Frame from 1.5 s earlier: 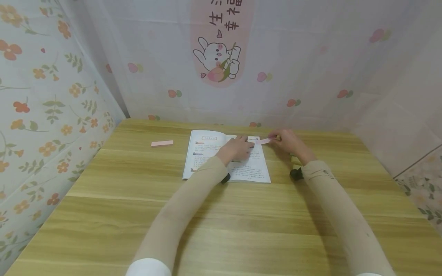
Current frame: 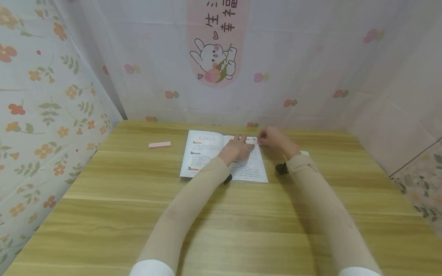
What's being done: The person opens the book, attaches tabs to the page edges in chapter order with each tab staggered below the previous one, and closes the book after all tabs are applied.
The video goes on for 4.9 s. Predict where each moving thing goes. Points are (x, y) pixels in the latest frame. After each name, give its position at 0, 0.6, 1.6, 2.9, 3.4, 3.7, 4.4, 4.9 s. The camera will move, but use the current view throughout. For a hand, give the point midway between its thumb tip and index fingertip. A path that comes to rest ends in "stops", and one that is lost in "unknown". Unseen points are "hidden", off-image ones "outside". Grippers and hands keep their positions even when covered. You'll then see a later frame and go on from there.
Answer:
left hand: (255, 148) (254, 148) (254, 148) (252, 143) (246, 142) (243, 144) (230, 153) (219, 160)
right hand: (261, 141) (258, 142) (259, 142) (258, 139) (257, 138) (255, 138) (251, 148) (252, 159)

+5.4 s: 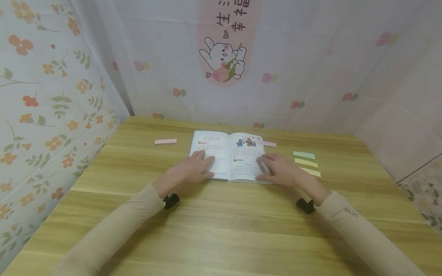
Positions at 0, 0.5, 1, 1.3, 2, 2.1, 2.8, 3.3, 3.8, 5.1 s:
pink sticky tab: (267, 143) (267, 143) (268, 145) (268, 146) (267, 147) (267, 147) (270, 140) (271, 133) (269, 128) (246, 111)
right hand: (259, 169) (260, 171) (259, 171) (257, 172) (257, 177) (257, 177) (260, 166) (258, 162) (256, 160) (243, 147)

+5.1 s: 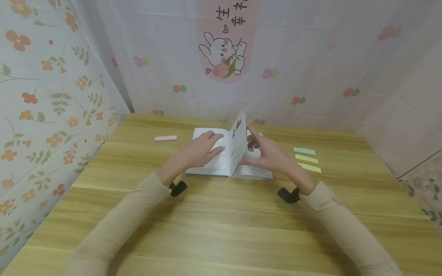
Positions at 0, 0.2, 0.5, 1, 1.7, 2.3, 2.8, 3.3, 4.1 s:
pink sticky tab: (246, 107) (241, 108) (237, 110) (228, 107) (216, 104) (202, 109) (191, 131) (188, 136) (188, 136)
left hand: (225, 142) (228, 140) (232, 135) (235, 130) (222, 133) (209, 138) (209, 151) (210, 159) (210, 161)
right hand: (243, 143) (242, 142) (239, 143) (233, 147) (229, 154) (228, 158) (226, 163) (225, 164) (229, 142)

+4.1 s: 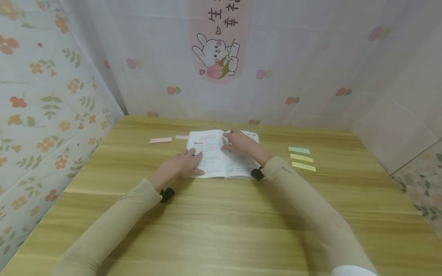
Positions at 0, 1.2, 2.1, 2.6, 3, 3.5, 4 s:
right hand: (224, 143) (222, 142) (222, 155) (221, 161) (223, 168) (223, 170) (224, 162)

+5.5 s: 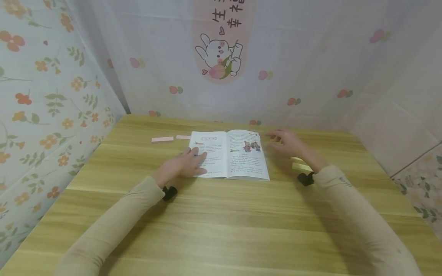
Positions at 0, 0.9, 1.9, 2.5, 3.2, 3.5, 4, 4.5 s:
green sticky tab pad: (300, 151) (300, 151) (300, 151) (299, 146) (285, 142) (276, 141) (262, 143) (248, 150)
right hand: (269, 140) (294, 146) (304, 153) (303, 149) (290, 145) (282, 144) (269, 147) (254, 153)

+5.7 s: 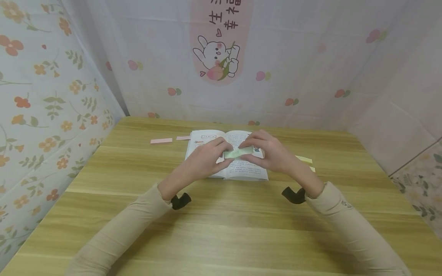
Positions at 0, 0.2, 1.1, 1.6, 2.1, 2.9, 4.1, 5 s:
green sticky tab pad: (236, 153) (235, 153) (228, 151) (220, 148) (210, 146) (189, 144) (162, 148) (161, 149)
single green sticky tab: (241, 152) (240, 152) (243, 148) (247, 147) (252, 146) (252, 149) stops
left hand: (233, 157) (233, 157) (226, 154) (217, 151) (206, 149) (185, 147) (156, 150) (156, 150)
right hand: (244, 154) (243, 154) (249, 149) (252, 149) (257, 148) (257, 151) stops

